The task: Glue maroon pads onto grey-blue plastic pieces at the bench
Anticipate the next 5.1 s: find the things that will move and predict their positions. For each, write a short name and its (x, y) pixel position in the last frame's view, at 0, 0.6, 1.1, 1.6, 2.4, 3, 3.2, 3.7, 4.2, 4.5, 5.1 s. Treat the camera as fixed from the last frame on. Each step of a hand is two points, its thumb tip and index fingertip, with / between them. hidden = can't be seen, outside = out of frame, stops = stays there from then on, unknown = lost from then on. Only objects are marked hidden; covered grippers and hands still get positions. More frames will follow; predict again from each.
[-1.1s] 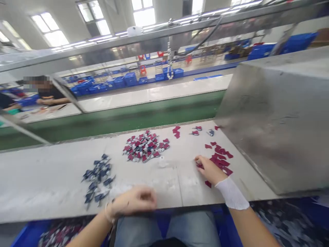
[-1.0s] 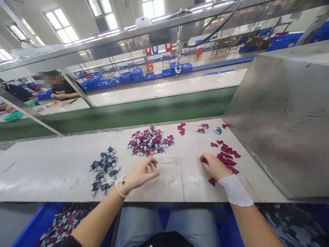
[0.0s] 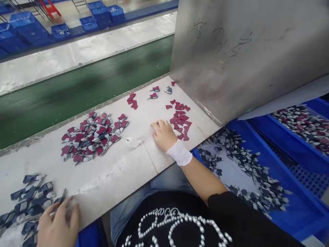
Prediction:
clear plastic glue bottle: (134, 143) (132, 142) (130, 143) (134, 138) (116, 146) (122, 151) (121, 152) (119, 154) (118, 155) (120, 155) (124, 150)
grey-blue plastic piece: (60, 200) (87, 184) (101, 172) (114, 160) (114, 165) (117, 163) stops
left hand: (78, 204)/(75, 198) (98, 184)/(93, 177) (104, 175)/(104, 167) (119, 163)/(118, 158) (120, 170)/(115, 161) (123, 169)/(118, 160) stops
right hand: (149, 135)/(149, 127) (127, 147)/(129, 142) (127, 150)/(123, 138) (133, 146)/(126, 133) (113, 154)/(110, 147) (111, 164)/(117, 155) (111, 164)/(115, 155) (111, 165)/(111, 157) (110, 166)/(110, 158) (111, 166)/(116, 158) (116, 160)/(119, 155)

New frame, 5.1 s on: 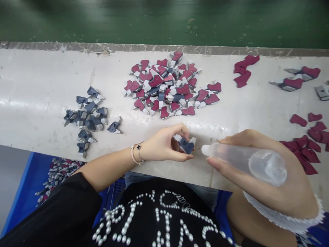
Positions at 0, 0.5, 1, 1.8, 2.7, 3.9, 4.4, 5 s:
clear plastic glue bottle: (246, 161) (232, 159) (302, 150) (215, 133) stops
grey-blue plastic piece: (186, 144) (186, 147) (184, 143) (188, 136) (195, 160) (198, 170) (200, 174) (201, 178)
maroon pad: hidden hidden hidden (256, 140) (197, 168) (201, 174) (201, 178) (201, 182)
left hand: (193, 159)/(186, 141) (192, 162)/(188, 144) (190, 158)/(188, 138) (197, 147)/(184, 133) (199, 169)/(195, 160) (204, 186)/(203, 174) (202, 191)/(202, 178) (203, 194)/(205, 184)
right hand: (208, 157)/(222, 155) (198, 155)/(212, 153) (305, 143)/(258, 133) (249, 137)/(254, 140) (204, 170)/(201, 173) (207, 168)/(197, 167) (210, 176)/(196, 169) (206, 176)/(204, 181)

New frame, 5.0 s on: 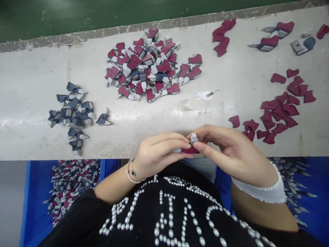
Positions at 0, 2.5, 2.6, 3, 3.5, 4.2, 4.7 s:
clear plastic glue bottle: (202, 98) (202, 98) (202, 98) (202, 98) (202, 98) (240, 115) (238, 113)
grey-blue plastic piece: (189, 145) hidden hidden (122, 48) hidden hidden hidden
grey-blue plastic piece: (103, 119) (103, 119) (103, 119) (106, 119) (109, 120) (167, 118) (175, 126)
maroon pad: (191, 150) hidden hidden (122, 54) hidden hidden hidden

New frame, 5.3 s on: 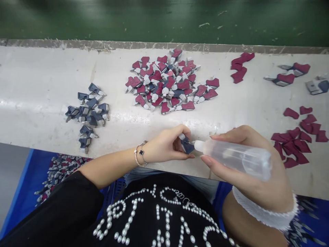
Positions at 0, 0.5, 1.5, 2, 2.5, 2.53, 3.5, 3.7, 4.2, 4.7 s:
clear plastic glue bottle: (235, 156) (228, 153) (226, 159) (230, 166) (237, 160) (237, 160) (228, 136) (226, 133) (208, 125) (208, 125)
left hand: (196, 160)/(188, 141) (197, 160)/(188, 141) (194, 159)/(187, 140) (192, 154)/(185, 138) (191, 156)/(186, 141) (191, 156)/(187, 141) (194, 157)/(186, 136) (194, 152)/(189, 139) stops
right hand: (202, 154)/(216, 146) (196, 150)/(212, 146) (194, 157)/(206, 150) (198, 163)/(209, 158) (201, 156)/(214, 151) (201, 156)/(213, 151) unknown

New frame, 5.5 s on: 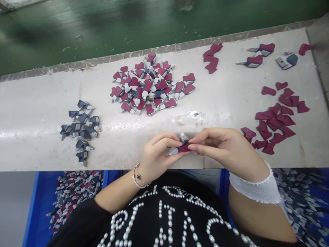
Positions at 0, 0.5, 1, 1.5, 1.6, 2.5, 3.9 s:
grey-blue plastic piece: (180, 144) (180, 145) (180, 147) (181, 154) (182, 155) (178, 146) (175, 165)
maroon pad: (185, 148) (184, 148) (184, 151) (187, 157) (187, 158) (179, 150) (171, 176)
left hand: (187, 152)/(182, 146) (188, 156)/(183, 146) (189, 158)/(184, 149) (192, 171)/(184, 157) (192, 172)/(184, 158) (182, 157)/(178, 142) (181, 179)/(174, 169)
right hand: (188, 149)/(190, 148) (186, 147)/(191, 148) (186, 147)/(191, 150) (188, 151)/(182, 154) (187, 150)/(184, 156) (184, 150)/(178, 148) (181, 176)/(165, 163)

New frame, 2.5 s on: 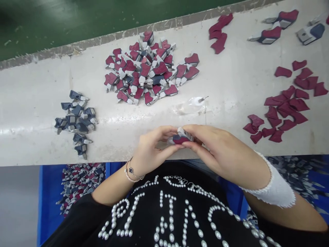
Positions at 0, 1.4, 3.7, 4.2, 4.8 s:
clear plastic glue bottle: (192, 104) (192, 104) (192, 104) (208, 111) (253, 118)
grey-blue plastic piece: (180, 137) (177, 157) hidden hidden hidden
grey-blue plastic piece: hidden hidden (81, 117) (123, 116) (171, 122)
maroon pad: (181, 140) (174, 164) hidden hidden hidden
left hand: (184, 148)/(180, 132) (184, 171)/(176, 161) (81, 119)/(90, 116) (120, 109)/(129, 105) (180, 131)/(178, 107)
right hand: (187, 141)/(180, 139) (184, 168)/(166, 155) unknown

